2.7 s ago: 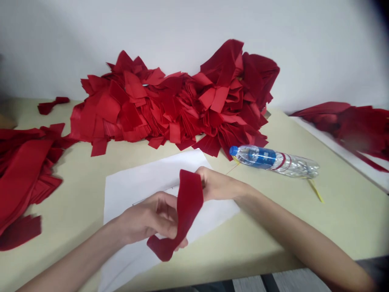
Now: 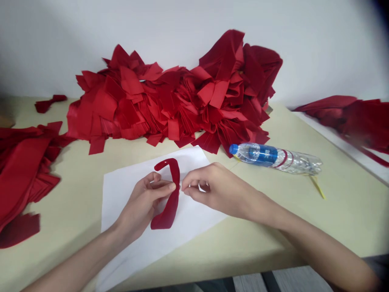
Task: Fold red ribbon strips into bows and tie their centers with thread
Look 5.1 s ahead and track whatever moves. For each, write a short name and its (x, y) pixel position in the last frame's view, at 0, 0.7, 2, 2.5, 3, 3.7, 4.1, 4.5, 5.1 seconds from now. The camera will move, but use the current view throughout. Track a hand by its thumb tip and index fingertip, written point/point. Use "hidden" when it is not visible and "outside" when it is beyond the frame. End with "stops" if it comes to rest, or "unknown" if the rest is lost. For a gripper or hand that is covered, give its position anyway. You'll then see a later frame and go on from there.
red velvet ribbon strip: (176, 191) (189, 214) (176, 176) (194, 215) (186, 211) (178, 183) (181, 183) (179, 181) (178, 178)
left hand: (175, 185)/(158, 184) (189, 218)/(188, 203) (178, 173)/(164, 170) (195, 214)/(187, 191) (189, 204)/(184, 190) (183, 177)/(183, 176) (179, 176)/(182, 173) (180, 177)/(181, 175) (177, 171)/(179, 169)
right hand: (192, 189)/(184, 194) (194, 203)/(186, 199) (191, 173)/(187, 177) (201, 200)/(200, 195) (193, 195)/(198, 201) (195, 173)/(191, 179) (197, 171)/(207, 179) (228, 149)/(217, 158) (188, 169)/(183, 171)

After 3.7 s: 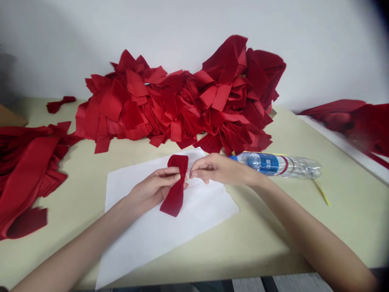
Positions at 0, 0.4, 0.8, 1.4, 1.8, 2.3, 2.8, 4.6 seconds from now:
red velvet ribbon strip: (178, 183) (181, 184) (180, 182) (179, 179) (178, 181) (172, 182) (169, 185) (164, 184)
left hand: (183, 177)/(184, 177) (180, 176)/(182, 174) (180, 178)/(182, 176) (178, 172)/(179, 170) (178, 176)/(180, 173) (176, 173)/(184, 171) (181, 171)/(181, 179) (169, 155)/(181, 171)
right hand: (195, 174)/(192, 180) (197, 172)/(207, 180) (228, 151)/(217, 160) (189, 170)/(184, 172) (187, 171)/(187, 178) (185, 174)/(186, 179) (188, 177)/(186, 183) (241, 124)/(226, 117)

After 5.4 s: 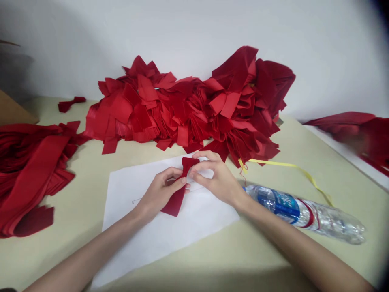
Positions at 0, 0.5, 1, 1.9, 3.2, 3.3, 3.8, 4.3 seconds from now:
red velvet ribbon strip: (181, 185) (183, 178) (192, 196) (177, 174) (177, 175) (175, 177) (172, 180) (171, 180)
left hand: (188, 178)/(187, 177) (181, 171)/(183, 169) (188, 197)/(186, 193) (157, 177)/(160, 171) (150, 185)/(147, 184) (145, 190)/(141, 190) (138, 189)/(138, 186) (137, 189)/(136, 184)
right hand: (192, 173)/(190, 177) (192, 169)/(189, 169) (202, 159)/(188, 173) (198, 177)/(198, 177) (202, 165)/(200, 159) (199, 165)/(200, 160) (198, 172)/(199, 166) (198, 174)/(198, 166)

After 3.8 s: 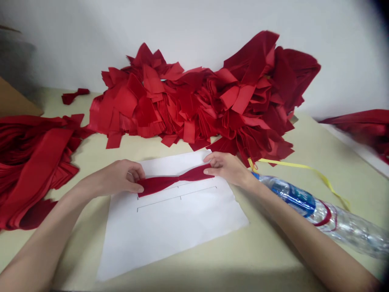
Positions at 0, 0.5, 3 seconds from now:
plastic water bottle with blue label: (317, 213) (317, 213) outside
left hand: (143, 187)/(143, 183) (141, 187)/(141, 181) (242, 236)/(279, 191)
right hand: (205, 171)/(206, 164) (204, 172)/(205, 165) (371, 248)/(330, 206)

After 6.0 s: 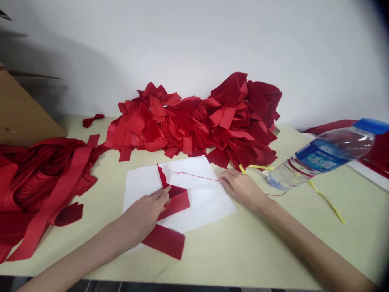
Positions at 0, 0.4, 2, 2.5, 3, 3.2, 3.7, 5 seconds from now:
red velvet ribbon strip: (170, 204) (139, 182) (198, 180) (199, 168) (196, 167) (196, 173) (194, 174) (187, 170)
thin red thread: (213, 179) hidden (282, 199) stops
white paper sheet with guide lines: (174, 198) (152, 184) (156, 178) stops
left hand: (162, 204)/(173, 195) (144, 180)/(149, 179) (147, 177)/(146, 178) (138, 165)/(138, 167) (153, 166)/(151, 166) (189, 180)/(192, 184) (190, 185)/(195, 186) (157, 160)/(155, 168)

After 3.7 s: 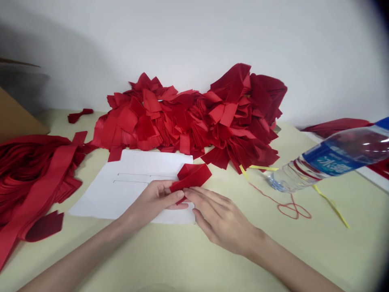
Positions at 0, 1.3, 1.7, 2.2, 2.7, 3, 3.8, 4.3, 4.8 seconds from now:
red velvet ribbon strip: (192, 178) (183, 174) (189, 173) (189, 173) (190, 174) (190, 175) (172, 182) (189, 199) (189, 193)
left hand: (187, 193)/(193, 192) (149, 162)/(147, 171) (157, 170)/(159, 179) (157, 168)/(162, 180) (157, 169)/(162, 184) (158, 169)/(160, 183) (146, 167)/(145, 181) (182, 199)/(173, 216) (148, 169)/(150, 183)
right hand: (201, 210)/(185, 196) (222, 177)/(215, 179) (227, 170)/(225, 169) (228, 169)/(227, 169) (229, 168)/(231, 173) (228, 169)/(232, 174) (216, 176)/(218, 180) (199, 204)/(200, 208) (247, 183)/(251, 187)

